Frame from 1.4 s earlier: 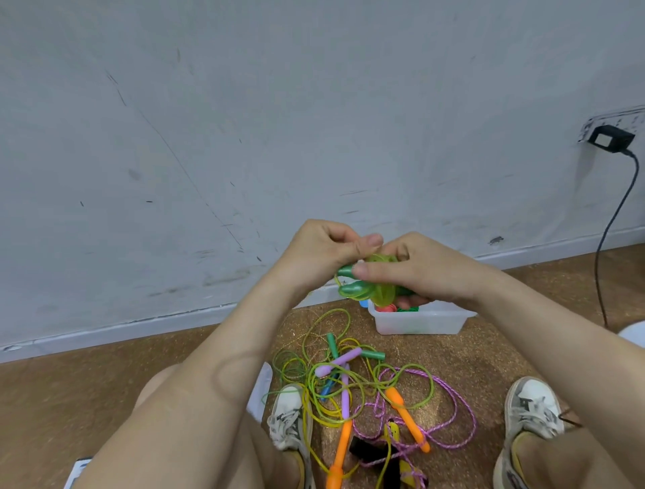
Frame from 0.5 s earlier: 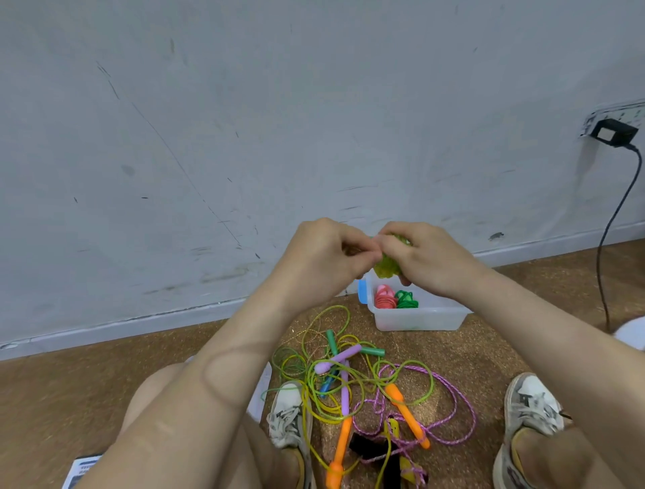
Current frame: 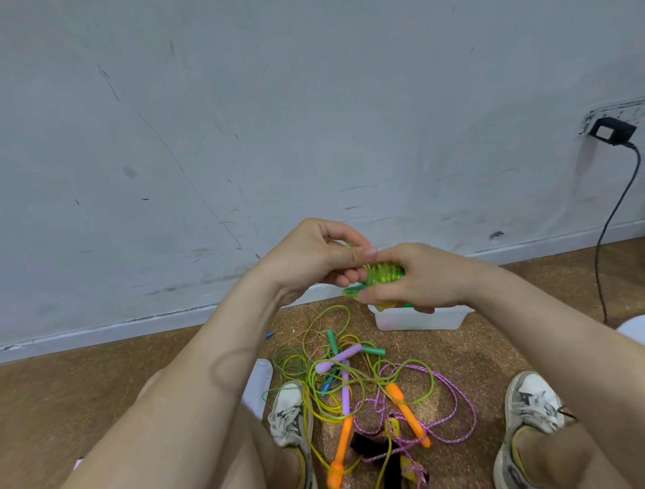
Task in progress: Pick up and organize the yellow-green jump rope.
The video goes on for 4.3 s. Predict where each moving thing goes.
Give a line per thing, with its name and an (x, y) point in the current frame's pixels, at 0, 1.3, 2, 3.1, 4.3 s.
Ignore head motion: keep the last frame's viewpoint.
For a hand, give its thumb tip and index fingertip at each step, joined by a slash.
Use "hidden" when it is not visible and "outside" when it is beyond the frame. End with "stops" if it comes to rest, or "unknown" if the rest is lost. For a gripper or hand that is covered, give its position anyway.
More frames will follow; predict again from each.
yellow-green jump rope with green handles: (383, 276) (395, 287) (397, 261) (422, 294) (419, 291)
left hand: (373, 255)/(373, 256) (369, 290)/(369, 282) (365, 253)/(380, 246) (390, 302)/(406, 281) (379, 296)/(389, 281)
right hand: (352, 298)/(360, 286) (370, 305)/(383, 303) (374, 267)/(390, 274) (395, 307)/(414, 306) (395, 301)/(405, 302)

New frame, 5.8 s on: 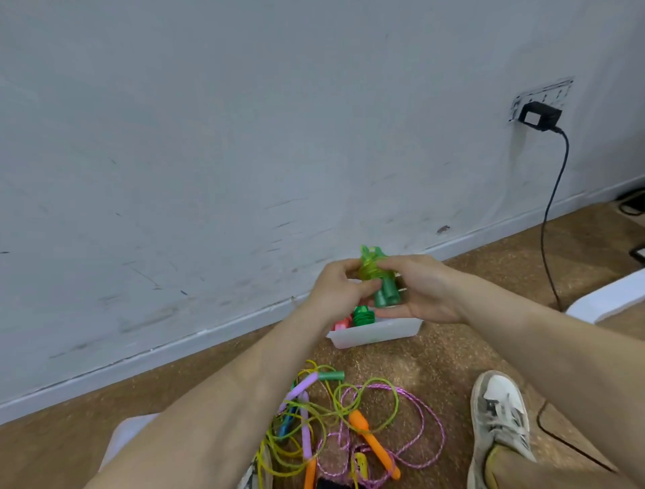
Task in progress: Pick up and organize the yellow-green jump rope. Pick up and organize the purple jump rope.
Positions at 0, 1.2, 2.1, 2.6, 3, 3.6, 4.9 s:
yellow-green jump rope with green handles: (377, 274) (381, 306) (375, 305) stops
purple-handled jump rope with green cord: (305, 401) (305, 401) (302, 396) (295, 290) (342, 333) (349, 387) (357, 389)
left hand: (378, 283)/(378, 269) (366, 319)/(373, 317) (297, 397)/(288, 394) (293, 318)/(299, 284) (182, 347)/(187, 358) (225, 382)/(243, 361) (278, 398)/(278, 413)
right hand: (375, 268)/(363, 272) (389, 312)/(389, 315) (361, 342)/(358, 347) (308, 288)/(321, 272) (453, 345)/(474, 333) (272, 309)/(276, 329) (293, 268)/(276, 321)

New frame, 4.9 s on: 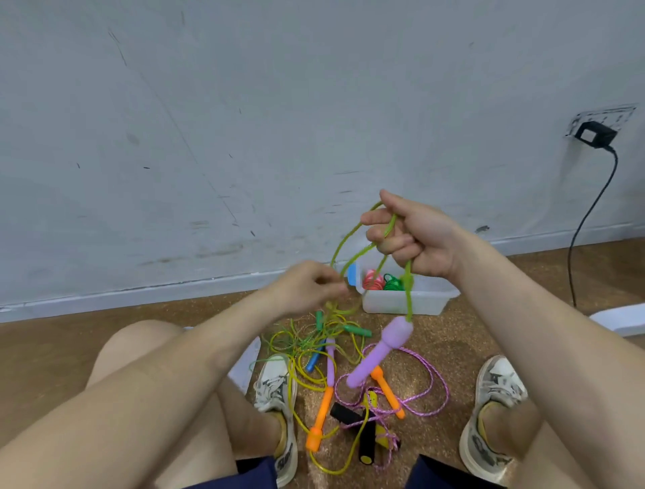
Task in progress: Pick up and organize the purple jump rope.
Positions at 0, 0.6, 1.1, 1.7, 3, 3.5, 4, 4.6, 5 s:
purple-handled jump rope with green cord: (403, 287) (350, 257) (363, 266) (347, 279) (375, 275) (348, 279) (347, 250) (336, 252) (327, 253)
left hand: (344, 286)/(342, 295) (236, 118)/(251, 119) (355, 312)/(360, 301) (237, 110)/(241, 106) (354, 328)/(377, 303) (335, 240)/(347, 261) (319, 169)/(333, 182) (310, 188)/(316, 179) (296, 187)/(303, 180)
right hand: (379, 192)/(364, 221) (341, 272)/(339, 295) (365, 195)/(356, 214) (339, 285)/(342, 314) (337, 178)/(332, 200) (356, 171)/(351, 185) (338, 186)/(316, 233) (321, 246)/(318, 260) (305, 259)/(303, 268)

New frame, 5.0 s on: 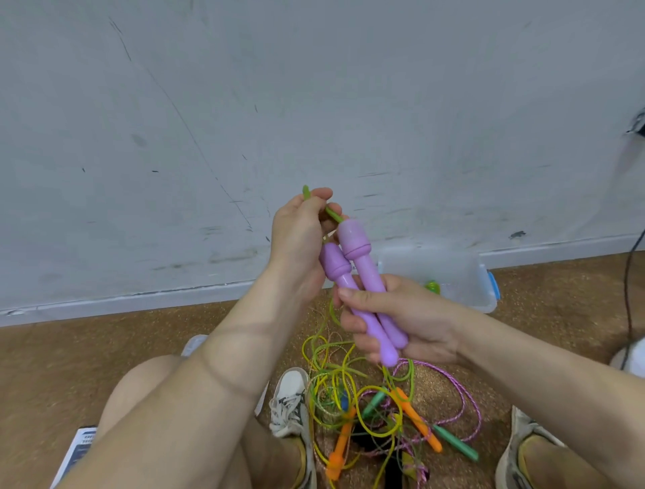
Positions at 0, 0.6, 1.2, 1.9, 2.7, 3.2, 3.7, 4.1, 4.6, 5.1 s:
purple-handled jump rope with green cord: (361, 279) (368, 278) (369, 238) (386, 261) (374, 342) (424, 242) (424, 276) (388, 330) (421, 268) (427, 284)
left hand: (324, 202)/(334, 194) (361, 190)/(354, 237) (329, 164)/(346, 212) (394, 296)/(390, 300) (376, 332)/(342, 329) (415, 259)/(423, 290) (391, 301)/(378, 291) (397, 296)/(399, 288) (413, 281)/(417, 301) (413, 295)/(415, 285)
right hand: (338, 294)/(336, 304) (355, 317)/(335, 307) (364, 269)/(379, 287) (393, 289)/(410, 263) (377, 355)/(401, 344) (424, 256)/(447, 283) (423, 291)/(429, 283) (395, 342)/(401, 317) (415, 297)/(414, 296) (423, 309)/(452, 302)

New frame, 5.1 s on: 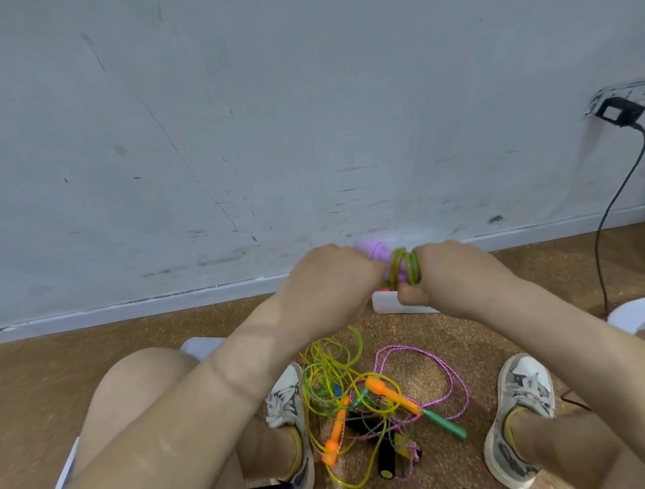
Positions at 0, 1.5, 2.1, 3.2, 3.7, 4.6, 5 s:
purple-handled jump rope with green cord: (395, 264) (396, 268) (388, 320) (381, 243) (381, 294) (400, 208) (379, 276)
left hand: (381, 274)/(384, 265) (389, 290)/(396, 280) (421, 281)/(400, 286) (376, 279)/(372, 272) (395, 292)/(374, 269) (386, 256)/(398, 282) (377, 288)/(364, 264)
right hand: (394, 288)/(419, 279) (390, 304)/(417, 293) (422, 345)/(441, 320) (396, 271)/(405, 273) (382, 295)/(384, 289) (401, 248)/(420, 240) (397, 279)/(398, 274)

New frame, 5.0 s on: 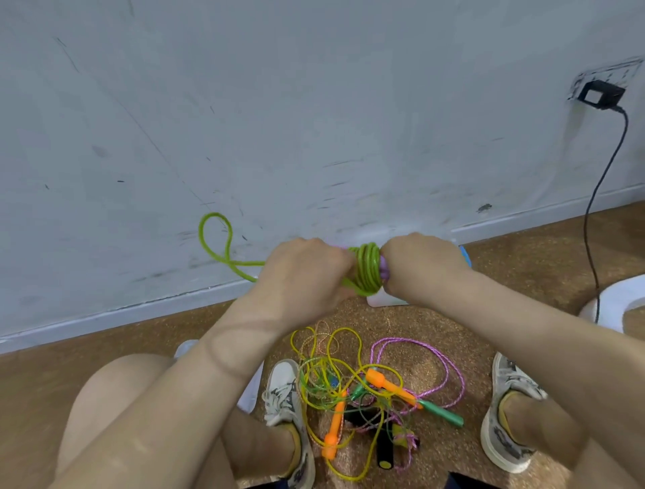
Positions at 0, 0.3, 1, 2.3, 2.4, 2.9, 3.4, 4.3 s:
purple-handled jump rope with green cord: (366, 268) (358, 333) (382, 228) (360, 292) (359, 292) (359, 301) (359, 258) (352, 259)
left hand: (364, 281)/(350, 257) (365, 288)/(349, 282) (331, 270)/(343, 254) (355, 265)/(358, 259) (348, 265)/(343, 258) (330, 279)/(333, 264) (341, 236)/(321, 258) (338, 246)/(334, 265)
right hand: (384, 271)/(385, 265) (392, 334)/(398, 319) (397, 256)/(412, 257) (333, 319)/(349, 304) (336, 317)/(343, 297) (334, 333)/(339, 300) (347, 277)/(361, 234) (337, 281)/(348, 237)

